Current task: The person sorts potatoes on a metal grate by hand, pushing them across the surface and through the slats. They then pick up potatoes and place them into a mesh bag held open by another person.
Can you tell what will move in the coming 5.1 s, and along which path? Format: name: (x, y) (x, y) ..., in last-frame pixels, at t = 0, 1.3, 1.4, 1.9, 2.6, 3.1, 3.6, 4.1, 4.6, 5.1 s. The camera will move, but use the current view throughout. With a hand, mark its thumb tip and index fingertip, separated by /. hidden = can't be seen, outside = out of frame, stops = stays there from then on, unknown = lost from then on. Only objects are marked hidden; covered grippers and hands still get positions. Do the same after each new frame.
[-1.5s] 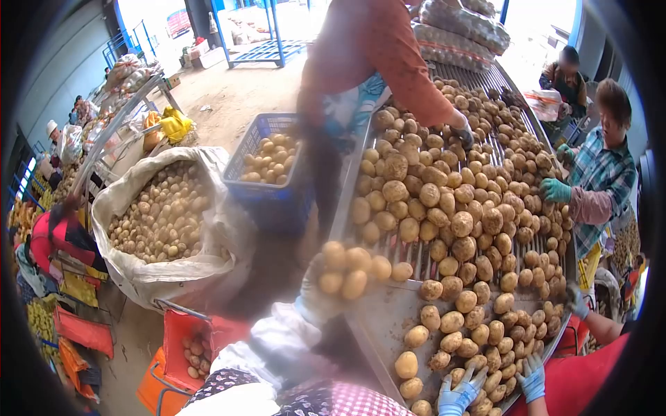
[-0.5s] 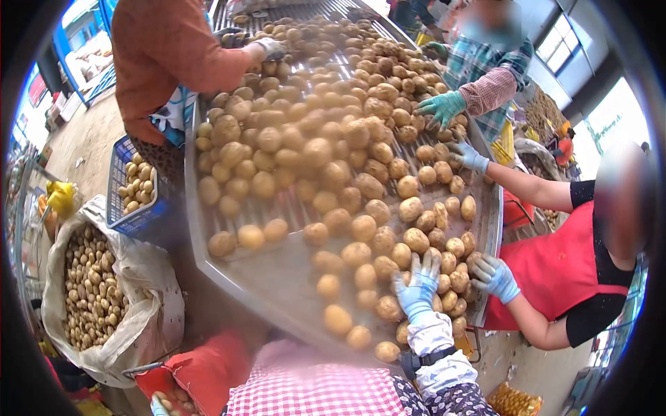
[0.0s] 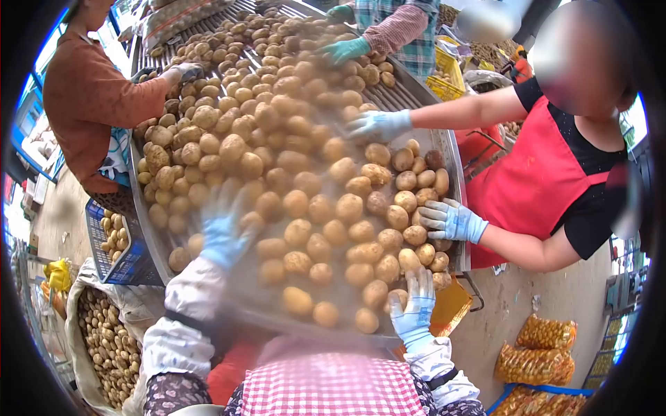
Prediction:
loose pile of potatoes: (349, 260) (341, 263) (341, 265) (355, 248) (367, 240) (350, 234) (348, 232) (348, 247) (360, 242) (372, 257)
left hand: (249, 225)/(238, 191) (254, 296)/(256, 274) (298, 295)/(309, 261) (361, 315)/(373, 282) (354, 287)/(365, 255) (319, 184)/(310, 144) (299, 116)/(289, 111) (321, 223)/(318, 176) (349, 309)/(366, 271) (310, 299)/(319, 248)
right hand: (390, 299)/(408, 272) (356, 279)/(368, 250) (356, 278)/(367, 250) (388, 283)/(400, 260) (365, 281)/(377, 252) (378, 267)/(400, 243) (373, 226)/(395, 197) (367, 285)/(382, 256) (369, 302)/(389, 270) (363, 304)/(380, 276)

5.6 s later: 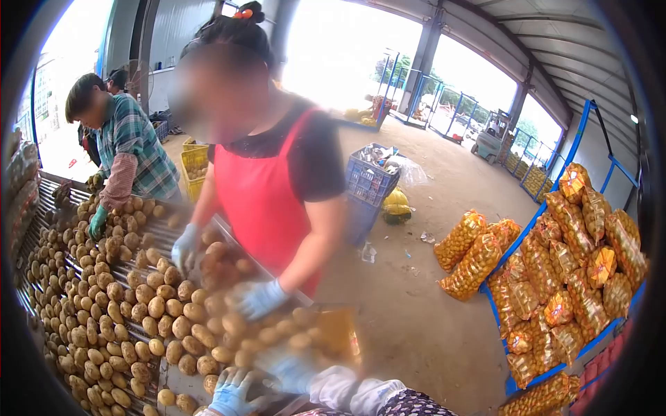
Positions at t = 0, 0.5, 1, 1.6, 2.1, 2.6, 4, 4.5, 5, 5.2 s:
loose pile of potatoes: (250, 338) (236, 347) (247, 343) (222, 363) (211, 353) (218, 359) (242, 352) (240, 356) (234, 364) (241, 361)
left hand: (260, 403)/(245, 370) (247, 402)/(227, 370) (262, 409)/(260, 389) (236, 411)/(213, 384) (234, 403)/(207, 376) (183, 358)/(159, 337) (256, 400)/(230, 371) (245, 392)/(230, 370) (233, 400)/(201, 376) (253, 398)/(232, 372)
right hand: (265, 382)/(257, 359) (260, 389)/(245, 366) (272, 383)/(264, 359) (262, 395)/(247, 367) (254, 385)/(241, 359) (258, 364)/(252, 340) (275, 383)/(264, 362) (283, 366)/(275, 352) (251, 367)/(246, 336) (280, 363)/(272, 341)

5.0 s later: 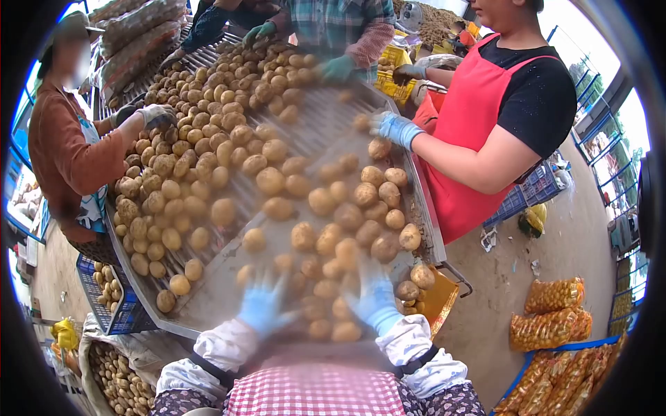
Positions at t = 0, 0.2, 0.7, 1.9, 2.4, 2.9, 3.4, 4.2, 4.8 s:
handful of yellow potatoes: hidden hidden hidden hidden hidden hidden (298, 274) (245, 283) (249, 299)
loose pile of potatoes: (331, 276) (340, 277) (360, 281) (375, 290) (367, 285) (355, 282) (363, 288) (341, 289) (324, 286)
orange mesh bag: (435, 300) (435, 300) (427, 311) (427, 312) (427, 313) (434, 304) stops
left hand: (298, 310)/(284, 268) (320, 320)/(322, 283) (339, 261)/(336, 224) (344, 289)/(352, 253) (336, 233)/(336, 216) (299, 224)/(326, 229) (287, 255)/(328, 266) (238, 267)/(252, 267) (233, 279)/(258, 274)
right hand: (344, 288)/(363, 254) (375, 303)/(388, 276) (416, 328)/(428, 312) (425, 332)/(419, 328) (423, 332)/(422, 325) (412, 270)/(424, 254) (431, 270)/(417, 264) (389, 286)/(402, 265) (340, 317)/(344, 284)

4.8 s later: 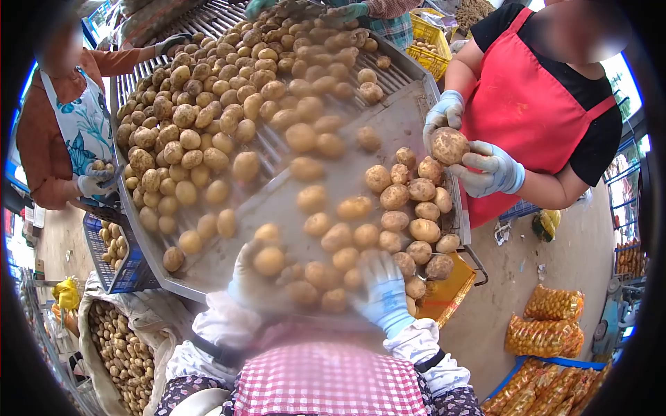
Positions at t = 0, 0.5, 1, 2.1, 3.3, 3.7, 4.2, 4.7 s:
handful of yellow potatoes: (270, 261) (294, 266) (270, 264) (240, 254) (189, 239) (158, 312) hidden hidden
loose pile of potatoes: (349, 255) (344, 252) (339, 240) (359, 230) (330, 214) (330, 214) (387, 226) (394, 232)
left hand: (254, 238)/(282, 235) (282, 273)/(288, 253) (242, 250)/(276, 249) (223, 238)/(247, 236) (169, 224)/(199, 218) (141, 308)/(149, 295) (181, 373)/(167, 381) (322, 275)/(314, 236)
right hand: (360, 289)/(369, 255) (363, 292)/(371, 259) (333, 300)/(335, 266) (344, 269)/(349, 244) (345, 268)/(350, 242) (343, 258)/(351, 231) (364, 278)/(371, 250) (436, 298)/(451, 279)

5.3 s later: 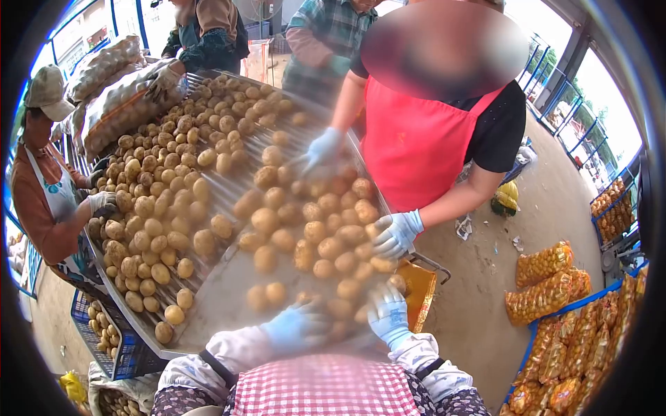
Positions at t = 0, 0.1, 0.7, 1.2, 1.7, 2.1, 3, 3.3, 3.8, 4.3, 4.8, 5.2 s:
loose pile of potatoes: (328, 270) (328, 266) (316, 262) (337, 262) (327, 278) (328, 267) (326, 265) (328, 262) (324, 256) (314, 256) (337, 281) (332, 267)
orange mesh bag: (415, 294) (415, 294) (415, 294) (415, 296) (417, 301) (416, 298) (420, 287) (417, 267) (417, 267) (417, 267) (407, 296) (415, 286)
left hand: (321, 333)/(328, 316) (307, 297)/(310, 277) (288, 241)/(277, 209) (286, 309)/(287, 269) (297, 300)/(295, 266) (298, 287)/(289, 267) (282, 283)/(278, 280) (291, 315)/(289, 292) (335, 313)/(330, 277) (337, 332)/(341, 295) (323, 300)/(313, 263) (371, 318)/(377, 305)
right hand: (366, 308)/(369, 288) (355, 299)/(360, 279) (331, 313)/(334, 293) (389, 316)/(391, 310) (386, 320)/(385, 313) (398, 310)/(393, 307) (394, 306)/(388, 301) (493, 261)/(476, 268) (349, 285)/(350, 262) (344, 278)/(346, 259) (421, 303)/(413, 301) (374, 293)/(377, 272)

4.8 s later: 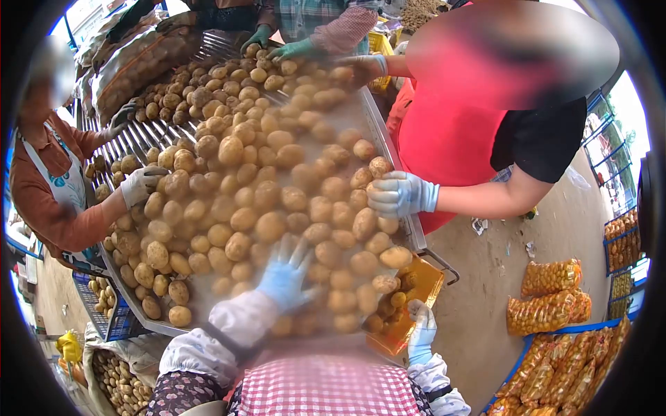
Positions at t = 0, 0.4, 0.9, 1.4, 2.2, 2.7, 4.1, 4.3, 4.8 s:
loose pile of potatoes: (333, 270) (328, 255) (330, 249) (321, 261) (312, 277) (291, 278) (294, 278) (278, 286) (261, 290)
orange mesh bag: (408, 302) (421, 288) stops
left hand: (315, 289)/(310, 247) (365, 317)/(374, 304) (323, 308)/(320, 268) (336, 312)/(344, 294) (290, 260)/(311, 253) (245, 281)/(243, 267) (224, 270)/(258, 260) (208, 275)/(246, 264) (212, 287)/(233, 271)
right hand: (422, 307)/(415, 302) (373, 290)/(380, 267) (366, 261)/(377, 235) (361, 278)/(363, 260) (349, 300)/(352, 278) (352, 280)/(350, 272) (311, 306)/(314, 272) (322, 283)/(325, 262) (304, 313)/(295, 294)

